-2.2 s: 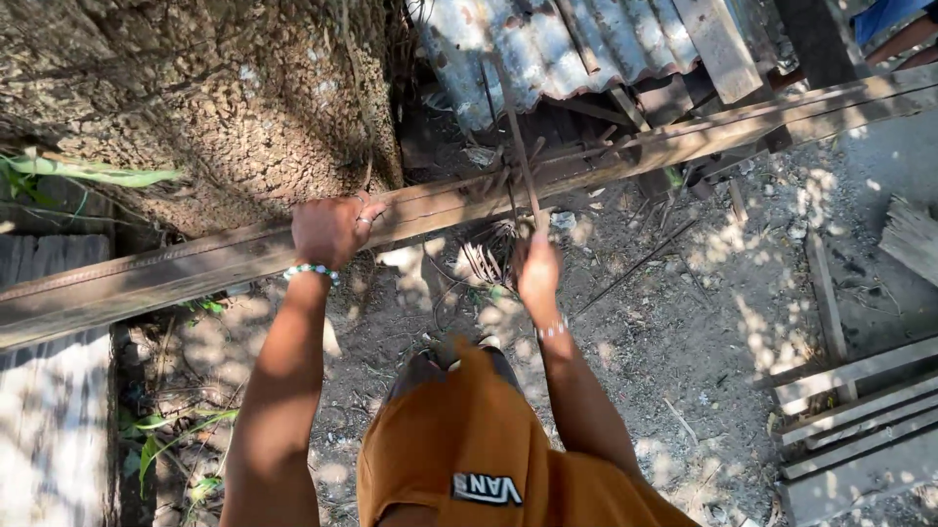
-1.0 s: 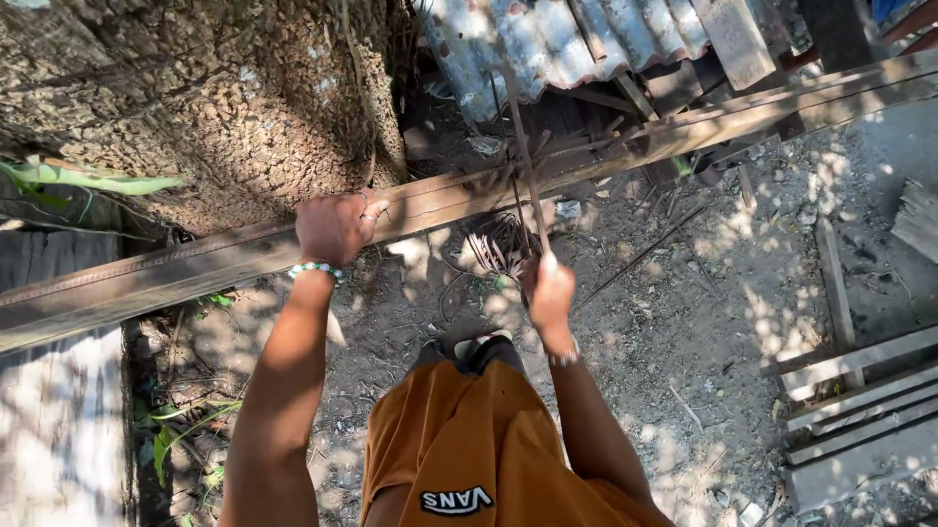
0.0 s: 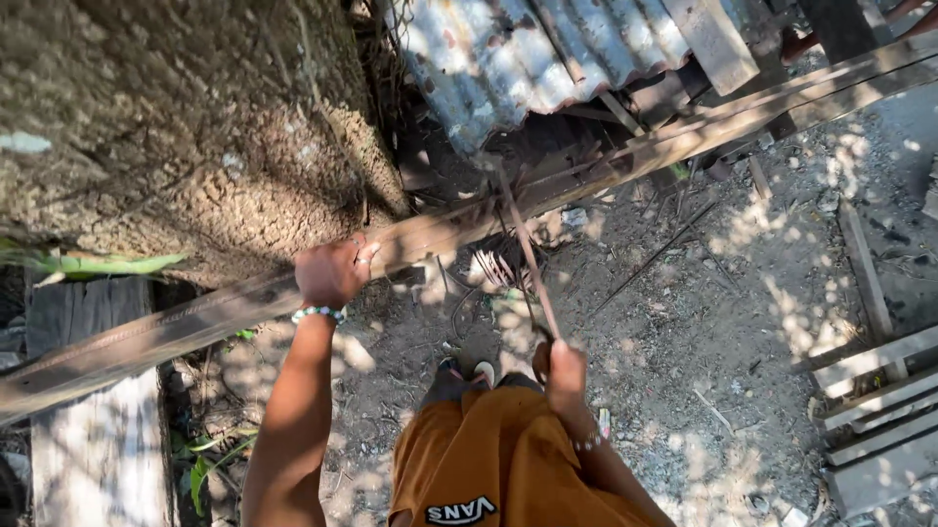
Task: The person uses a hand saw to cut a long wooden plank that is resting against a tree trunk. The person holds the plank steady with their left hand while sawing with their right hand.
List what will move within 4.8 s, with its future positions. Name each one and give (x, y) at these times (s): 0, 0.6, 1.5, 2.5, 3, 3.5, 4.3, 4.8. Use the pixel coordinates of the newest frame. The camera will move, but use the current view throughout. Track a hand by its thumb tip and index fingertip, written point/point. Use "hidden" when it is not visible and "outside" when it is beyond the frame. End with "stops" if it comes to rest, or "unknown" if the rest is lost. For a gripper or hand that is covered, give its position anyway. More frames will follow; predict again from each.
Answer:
rusty metal hacksaw: (529, 261) (508, 221) (495, 182) (507, 222) (498, 176) (532, 270) (532, 263) (496, 183)
right hand: (561, 343)/(540, 371) (516, 306)/(514, 308) (514, 283)/(510, 247) (531, 300)/(524, 320) (521, 237)/(508, 268) (562, 350)/(559, 384) (564, 341)/(547, 368) (516, 248)/(505, 272)

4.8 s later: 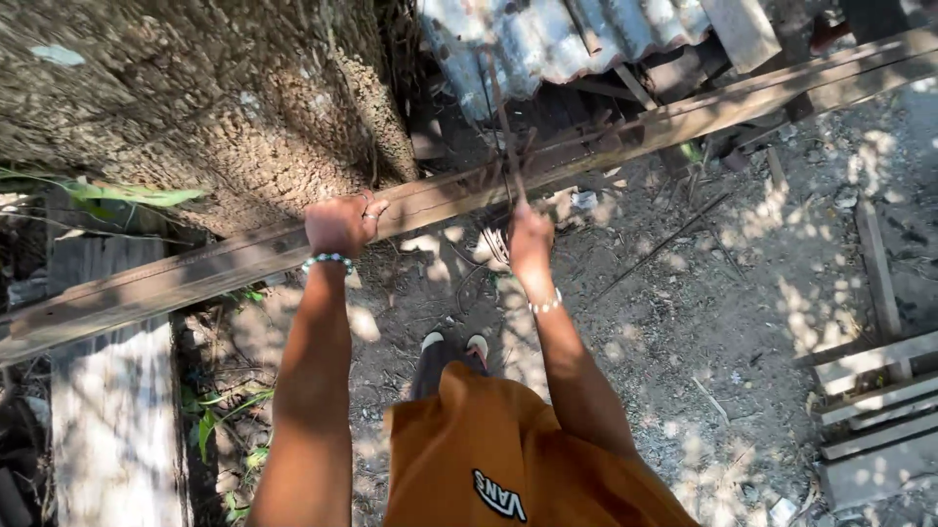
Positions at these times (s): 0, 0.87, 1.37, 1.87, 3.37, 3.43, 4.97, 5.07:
rusty metal hacksaw: (507, 146) (515, 154) (513, 151) (535, 239) (529, 240) (532, 238) (536, 249) (532, 225)
right hand: (522, 212)/(510, 236) (529, 236)/(519, 247) (542, 218)/(523, 259) (573, 330)/(556, 337) (552, 325)/(540, 356) (557, 324)/(543, 357) (563, 337)/(548, 358) (548, 308)/(537, 304)

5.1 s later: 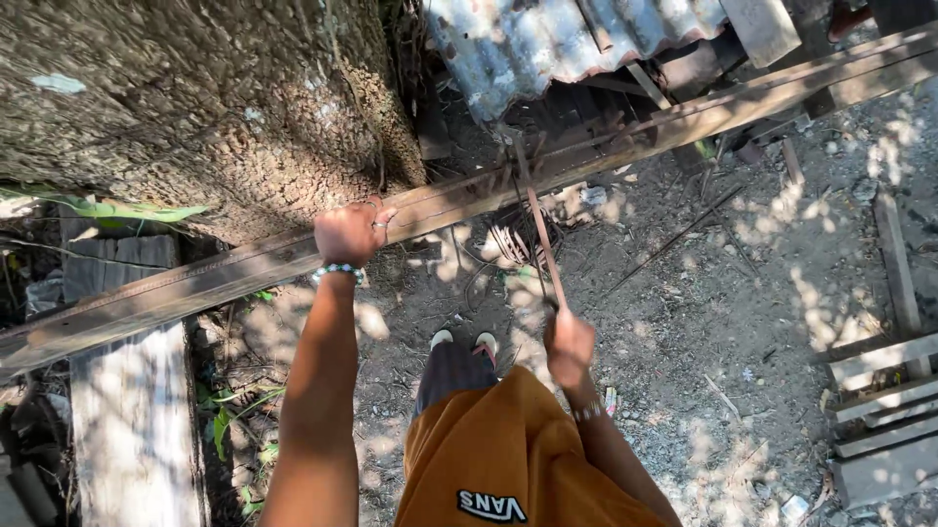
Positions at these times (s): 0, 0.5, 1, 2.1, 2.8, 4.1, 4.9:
rusty metal hacksaw: (539, 230) (530, 214) (509, 127) (535, 219) (528, 185) (525, 151) (523, 154)
right hand: (557, 314)/(545, 310) (544, 293)/(525, 292) (529, 195)/(515, 236) (538, 317)/(539, 316) (534, 275)/(531, 283) (539, 235)/(539, 237) (540, 233)/(527, 251)

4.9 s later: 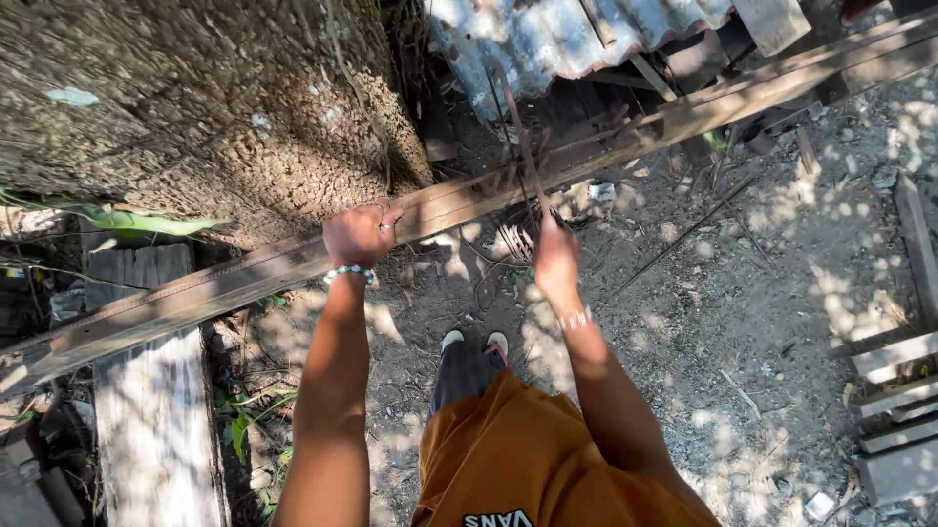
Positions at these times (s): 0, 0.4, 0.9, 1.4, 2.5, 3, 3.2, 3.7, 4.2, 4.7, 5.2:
rusty metal hacksaw: (526, 154) (542, 200) (514, 123) (539, 256) hidden (540, 183) (516, 120) (559, 229) (528, 134) (546, 207) (546, 191)
right hand: (545, 233)/(532, 251) (559, 290)/(559, 297) (533, 196)/(530, 230) (559, 280)/(557, 310) unknown

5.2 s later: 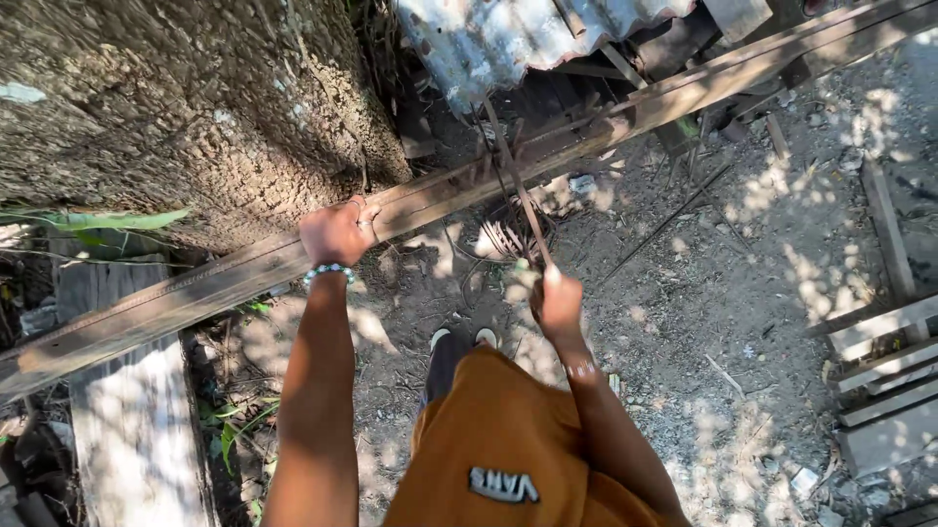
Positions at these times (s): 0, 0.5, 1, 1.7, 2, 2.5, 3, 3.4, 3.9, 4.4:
rusty metal hacksaw: (519, 190) (492, 111) (529, 220) (523, 189) (512, 177) (514, 175) (495, 120) (519, 190) (495, 122) (532, 224)
right hand: (536, 282)/(536, 281) (508, 191)/(511, 205) (561, 299)/(548, 340) (551, 269)/(542, 305) (532, 262)/(536, 247) (538, 263)/(527, 277) (527, 190)/(519, 229) (532, 278)/(523, 300) (522, 196)/(512, 224) (564, 313)/(556, 354)

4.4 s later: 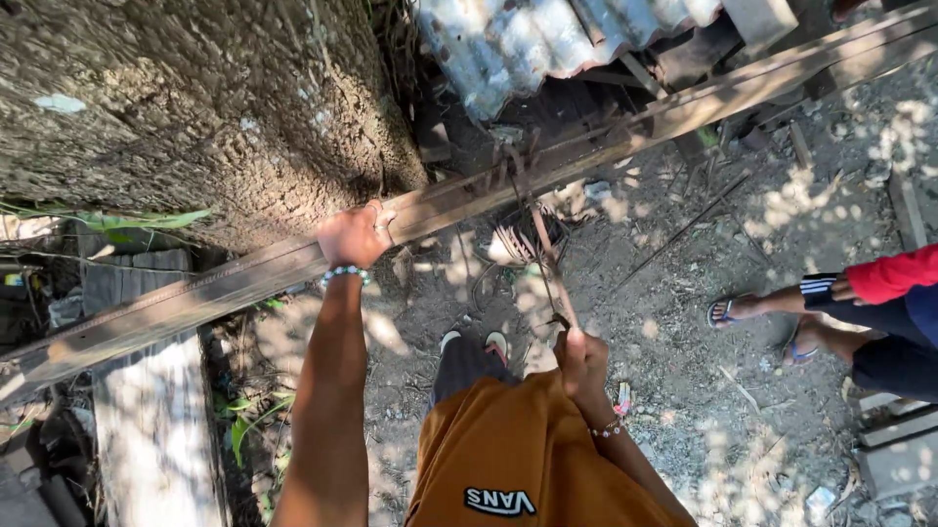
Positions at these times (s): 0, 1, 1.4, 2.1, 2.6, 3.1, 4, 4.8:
rusty metal hacksaw: (544, 240) (517, 169) (521, 195) (506, 137) (526, 196) (528, 214) (541, 244) (541, 234)
right hand: (573, 330)/(564, 370) (528, 258)/(535, 254) (535, 279)/(518, 296) (547, 213)/(526, 235) (536, 280)/(534, 300) (549, 300)/(538, 332) (570, 327)/(558, 366) (556, 309)/(554, 342)

